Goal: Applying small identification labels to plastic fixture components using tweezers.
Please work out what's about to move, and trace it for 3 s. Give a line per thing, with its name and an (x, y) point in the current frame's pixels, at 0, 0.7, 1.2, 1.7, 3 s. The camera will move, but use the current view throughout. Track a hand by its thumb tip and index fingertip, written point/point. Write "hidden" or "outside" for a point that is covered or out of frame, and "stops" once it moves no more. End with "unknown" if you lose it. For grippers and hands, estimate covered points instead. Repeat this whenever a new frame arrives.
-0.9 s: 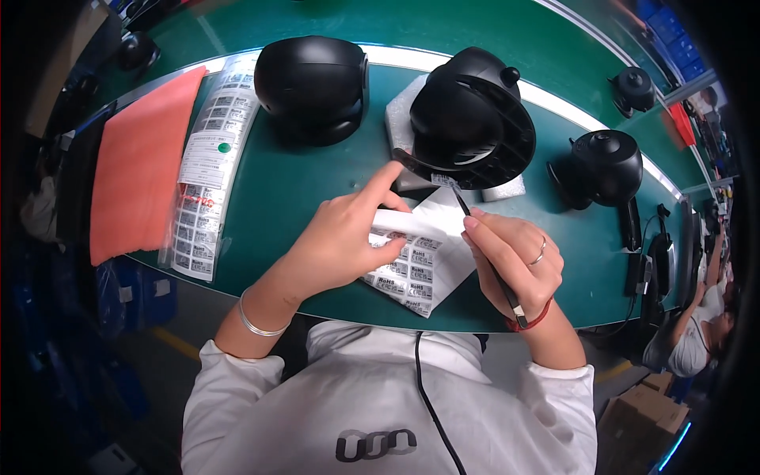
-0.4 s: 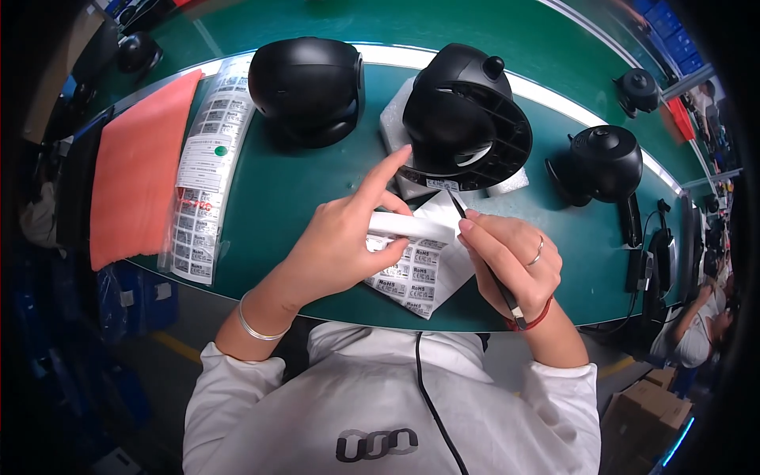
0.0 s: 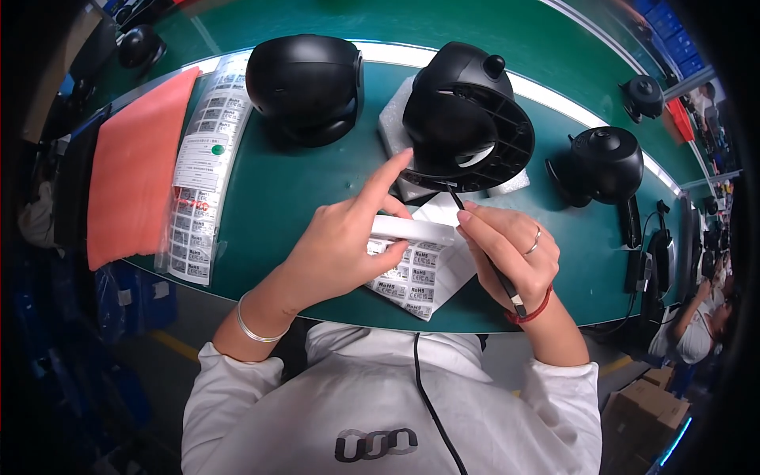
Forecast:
black plastic fixture with round base: (465, 116) (465, 116) (465, 116) (466, 110) outside
black tweezers: (487, 253) (507, 215) (482, 242) (495, 102) hidden
partly used label sheet: (418, 256) (421, 256) (424, 257) (431, 259) (437, 250)
left hand: (400, 246)/(406, 152) (403, 246)/(405, 152) (406, 245)/(408, 149) (406, 256)/(406, 173) (417, 242)/(440, 164)
right hand: (473, 244)/(468, 216) (481, 217)/(483, 199) (473, 229)/(472, 219) (505, 137)/(516, 111) (465, 18)/outside

